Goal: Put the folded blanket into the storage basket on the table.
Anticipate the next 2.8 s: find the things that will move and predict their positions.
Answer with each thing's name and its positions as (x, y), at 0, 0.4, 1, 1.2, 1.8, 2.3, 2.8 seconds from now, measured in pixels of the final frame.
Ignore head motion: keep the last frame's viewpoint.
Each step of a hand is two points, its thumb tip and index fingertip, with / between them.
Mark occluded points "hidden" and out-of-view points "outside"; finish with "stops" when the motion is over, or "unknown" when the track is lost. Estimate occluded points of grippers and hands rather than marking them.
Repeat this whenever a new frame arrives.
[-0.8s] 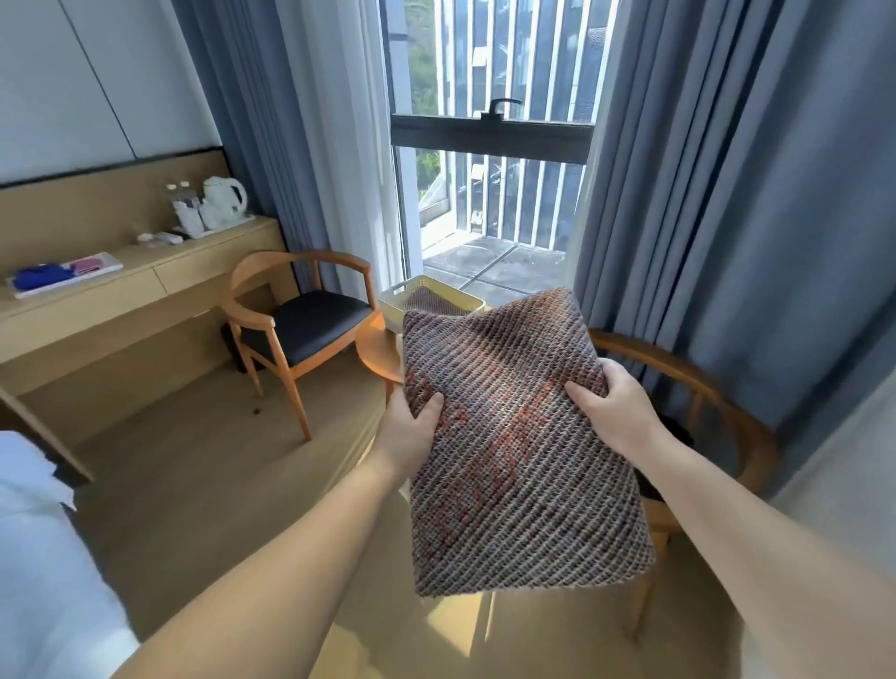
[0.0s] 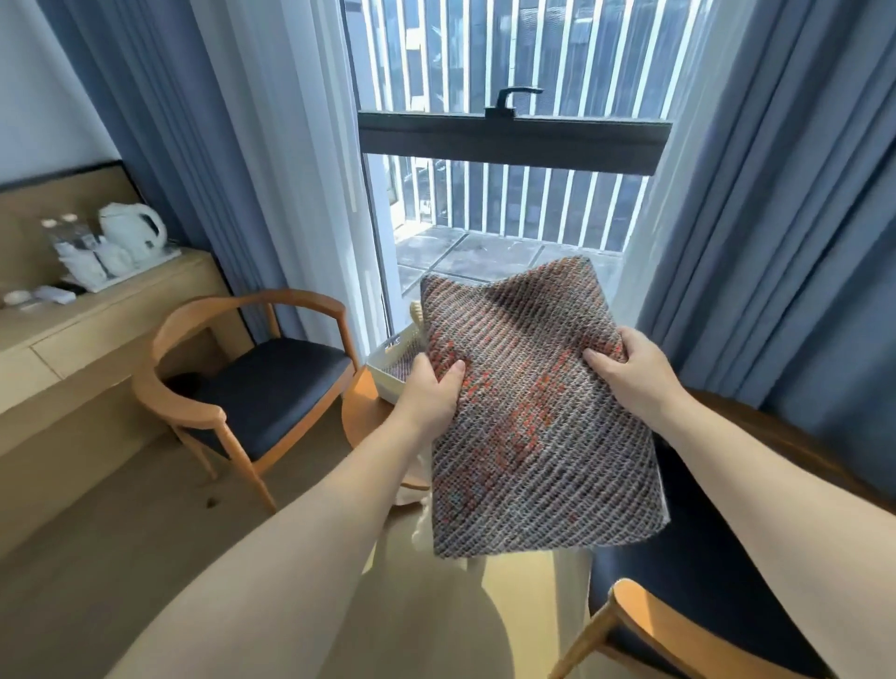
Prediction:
folded gray and orange knit blanket: (535, 416) (503, 348) (488, 273) (465, 313) (449, 362) stops
left hand: (464, 355)/(448, 353) (449, 300)/(435, 304) (444, 260)/(430, 270) (423, 302)/(407, 317) (400, 368)/(388, 370) (439, 360)/(418, 365) (423, 366)/(406, 362)
right hand: (582, 348)/(588, 339) (540, 298)/(545, 292) (503, 241)/(505, 238) (471, 276)/(472, 273) (449, 330)/(446, 326) (464, 338)/(459, 335) (470, 334)/(468, 328)

